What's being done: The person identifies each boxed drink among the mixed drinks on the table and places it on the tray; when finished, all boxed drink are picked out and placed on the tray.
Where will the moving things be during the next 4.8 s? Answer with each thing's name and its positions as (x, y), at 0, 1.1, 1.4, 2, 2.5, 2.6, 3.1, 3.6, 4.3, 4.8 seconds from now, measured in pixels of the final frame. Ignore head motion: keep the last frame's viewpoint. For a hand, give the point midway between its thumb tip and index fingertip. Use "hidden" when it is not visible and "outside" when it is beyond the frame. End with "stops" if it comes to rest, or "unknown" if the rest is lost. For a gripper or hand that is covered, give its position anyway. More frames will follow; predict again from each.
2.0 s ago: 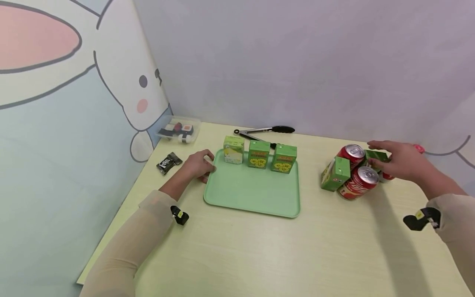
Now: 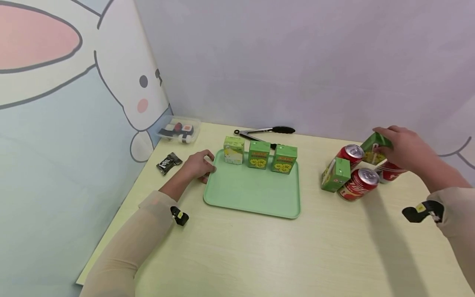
green juice box with straw: (375, 148) (364, 131) (352, 130) (315, 133) (281, 144) (272, 148) (242, 164) (232, 172) stops
right hand: (382, 140) (371, 121) (357, 123) (314, 126) (274, 135) (265, 140) (233, 159) (221, 167) stops

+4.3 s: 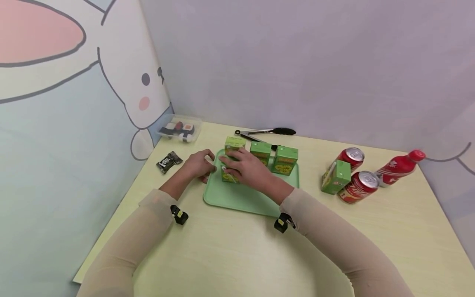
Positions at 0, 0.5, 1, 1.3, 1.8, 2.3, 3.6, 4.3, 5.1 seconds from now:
right hand: (221, 166) (221, 166) (221, 166) (225, 167) (257, 165) (306, 162) (340, 178) (332, 177) (331, 176)

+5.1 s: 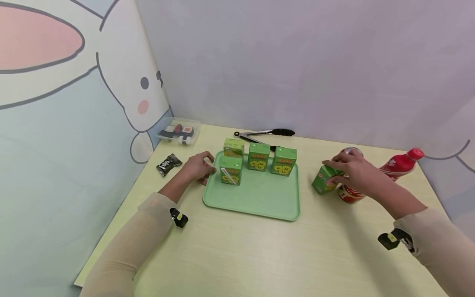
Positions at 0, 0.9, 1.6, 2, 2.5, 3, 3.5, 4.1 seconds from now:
green juice box: (327, 179) (325, 178) (323, 178) (323, 172) (307, 172) (276, 174) (262, 178) (253, 176)
right hand: (330, 176) (326, 173) (323, 171) (323, 165) (303, 164) (272, 169) (258, 175) (246, 174)

